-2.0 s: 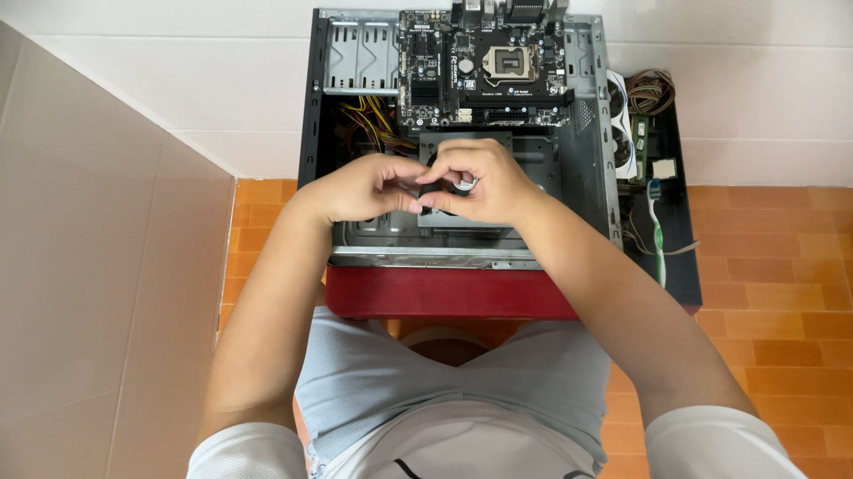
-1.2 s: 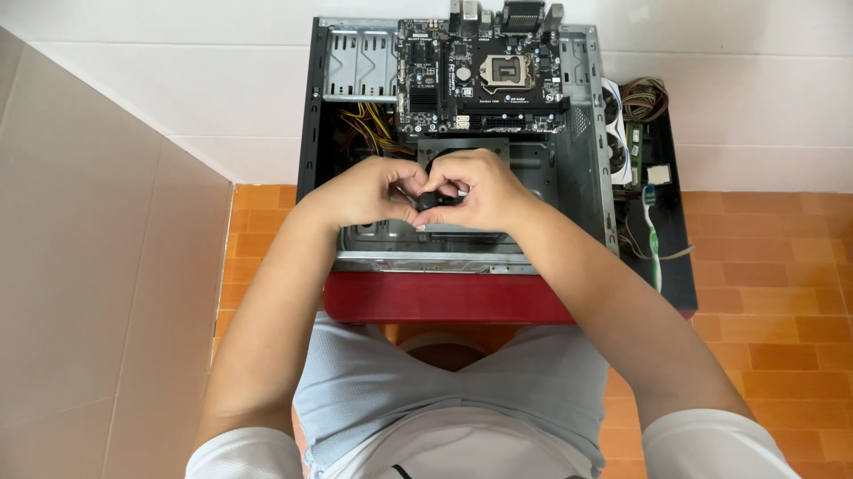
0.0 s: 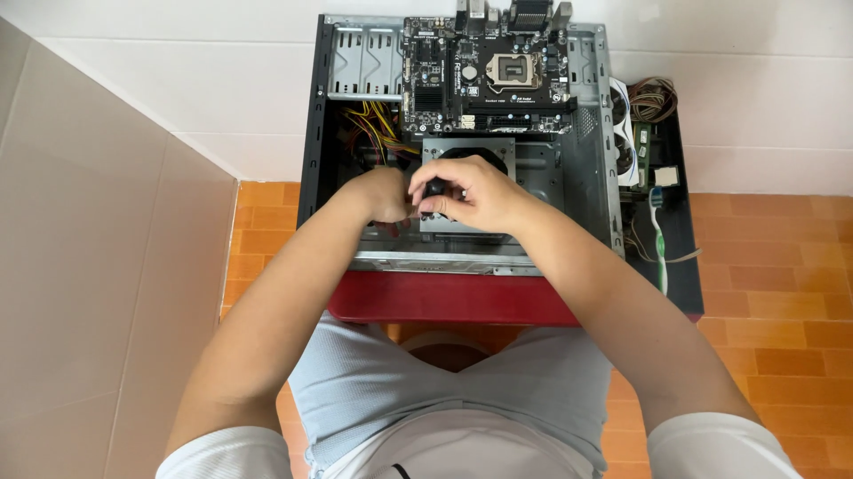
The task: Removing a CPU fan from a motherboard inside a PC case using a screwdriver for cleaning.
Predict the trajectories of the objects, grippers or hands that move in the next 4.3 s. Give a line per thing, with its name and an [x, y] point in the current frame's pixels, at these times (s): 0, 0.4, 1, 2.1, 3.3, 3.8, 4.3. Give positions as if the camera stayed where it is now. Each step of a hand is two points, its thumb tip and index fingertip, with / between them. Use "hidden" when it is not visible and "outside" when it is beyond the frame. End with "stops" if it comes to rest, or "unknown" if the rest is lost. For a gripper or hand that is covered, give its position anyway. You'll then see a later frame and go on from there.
black-handled screwdriver: [432, 190] [432, 197] [424, 201] [428, 197] [419, 208] stops
left hand: [422, 220]/[412, 222] [421, 218]/[410, 217] [406, 211]/[402, 215] [420, 221]/[406, 205] [428, 211]/[423, 224] [417, 218]/[409, 220] [420, 214]/[407, 208]
right hand: [412, 201]/[409, 190] [431, 180]/[411, 190] [402, 210]/[405, 194] [409, 214]/[394, 167] [417, 204]/[407, 195] [415, 202]/[404, 183] [417, 199]/[394, 181]

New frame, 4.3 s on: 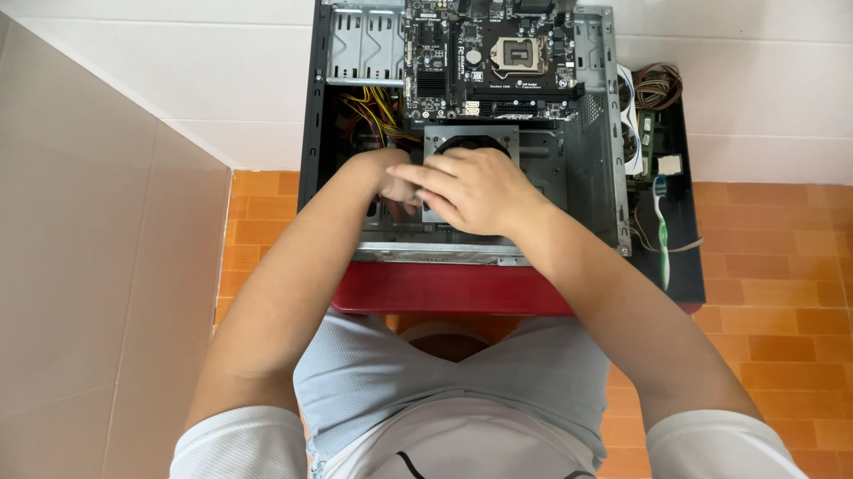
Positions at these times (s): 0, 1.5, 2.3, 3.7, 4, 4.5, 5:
black-handled screwdriver: [425, 198] [434, 185] [426, 186] [449, 169] [453, 176] [458, 197] [455, 198]
left hand: [422, 207]/[408, 201] [424, 210]/[414, 212] [420, 212]/[413, 203] [428, 202]/[416, 199] [427, 207]/[425, 196] [427, 214]/[434, 207] [429, 202]/[424, 193]
right hand: [421, 191]/[398, 173] [422, 187]/[422, 173] [432, 175]/[406, 179] [440, 153]/[428, 149] [428, 183]/[432, 176] [446, 220]/[450, 206] [441, 222]/[442, 211]

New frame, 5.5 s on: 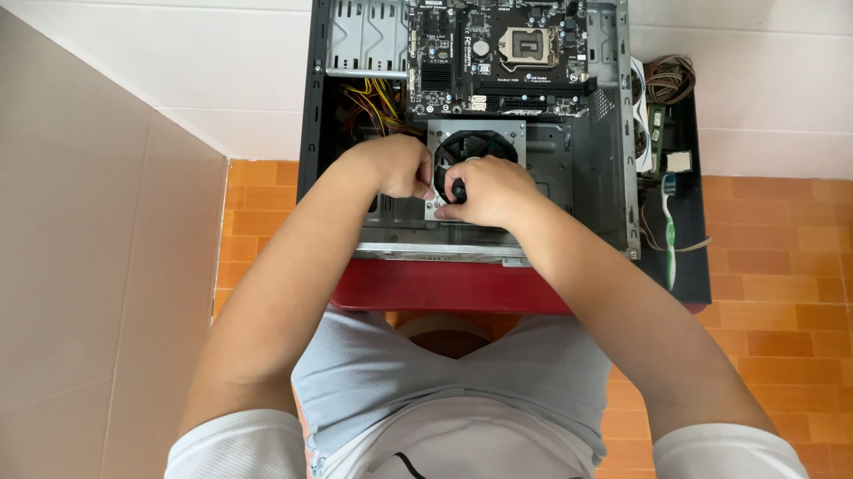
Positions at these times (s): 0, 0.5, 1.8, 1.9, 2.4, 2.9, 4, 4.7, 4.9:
right hand: [442, 215]/[451, 206] [436, 215]/[454, 204] [436, 215]/[436, 193] stops

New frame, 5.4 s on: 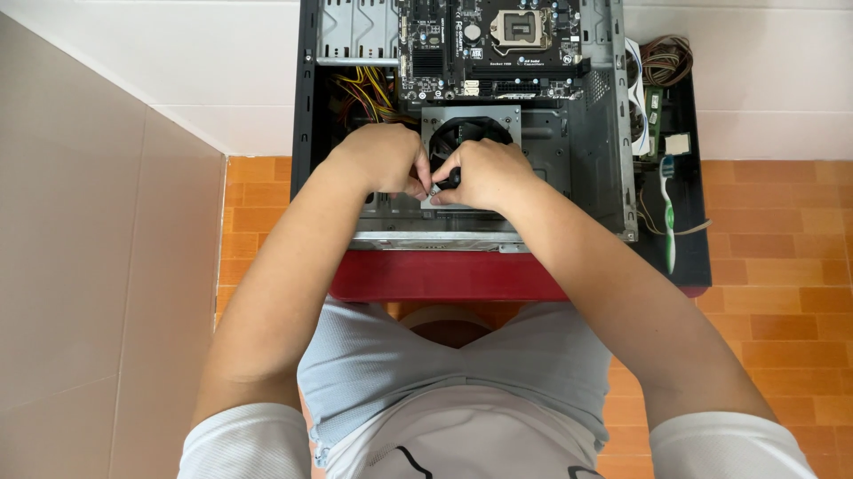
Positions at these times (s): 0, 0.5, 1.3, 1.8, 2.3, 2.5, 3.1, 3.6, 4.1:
left hand: [419, 193]/[427, 191] [419, 196]/[421, 193] [426, 195]/[417, 191] [426, 197]/[417, 190] [427, 190]/[417, 186] [432, 193]/[417, 187] [435, 196]/[415, 166] stops
right hand: [437, 202]/[434, 186] [438, 200]/[434, 184] [437, 200]/[433, 184] [436, 200]/[434, 184] [438, 201]/[434, 185] [437, 201]/[435, 185] [429, 160]/[431, 167] [409, 178]/[426, 190] [405, 186]/[424, 187]

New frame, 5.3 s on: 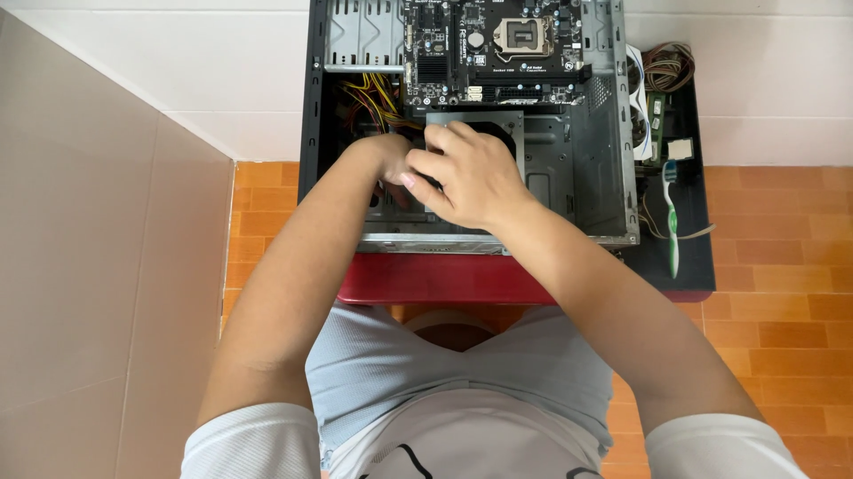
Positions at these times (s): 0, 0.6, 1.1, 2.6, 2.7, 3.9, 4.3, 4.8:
left hand: [417, 208]/[413, 177] [427, 200]/[413, 167] [411, 198]/[409, 174] [374, 231]/[381, 211] [375, 232]/[381, 213] [403, 201]/[407, 180] [402, 210]/[409, 181] [392, 226]/[395, 202]
right hand: [406, 176]/[419, 171] [414, 168]/[406, 139] [407, 182]/[419, 166] [418, 172]/[390, 132] [414, 176]/[395, 147] [407, 187]/[402, 178] [422, 174]/[400, 151] [433, 167]/[405, 143]

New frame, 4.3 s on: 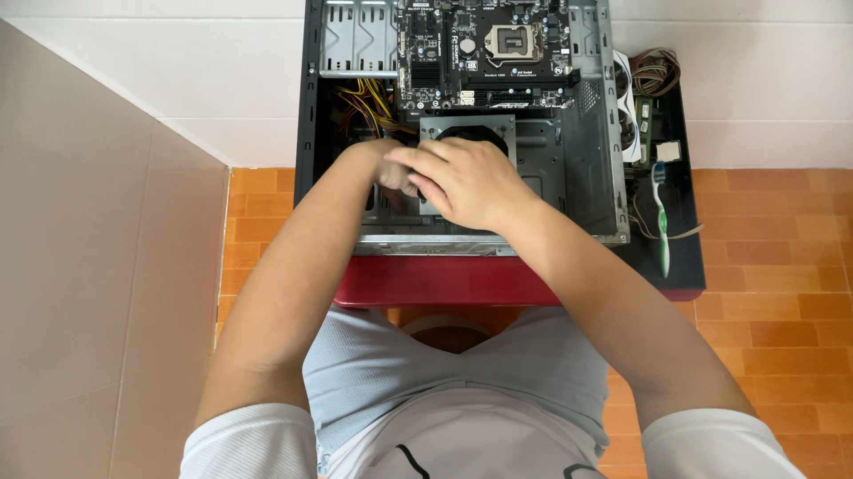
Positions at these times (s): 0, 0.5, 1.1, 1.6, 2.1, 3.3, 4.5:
black-handled screwdriver: [422, 192] [424, 186] [422, 186] [431, 178] [434, 176] [432, 179] [427, 202]
left hand: [397, 212]/[403, 184] [387, 229]/[390, 205] [402, 199]/[401, 182] [411, 196]/[407, 176] [419, 196]/[405, 177] [411, 193]/[405, 170] [425, 200]/[408, 167]
right hand: [416, 175]/[394, 153] [427, 168]/[399, 145] [423, 169]/[397, 146] [407, 189]/[416, 171] [412, 184]/[410, 156] [392, 191]/[437, 181] [431, 193]/[425, 201]

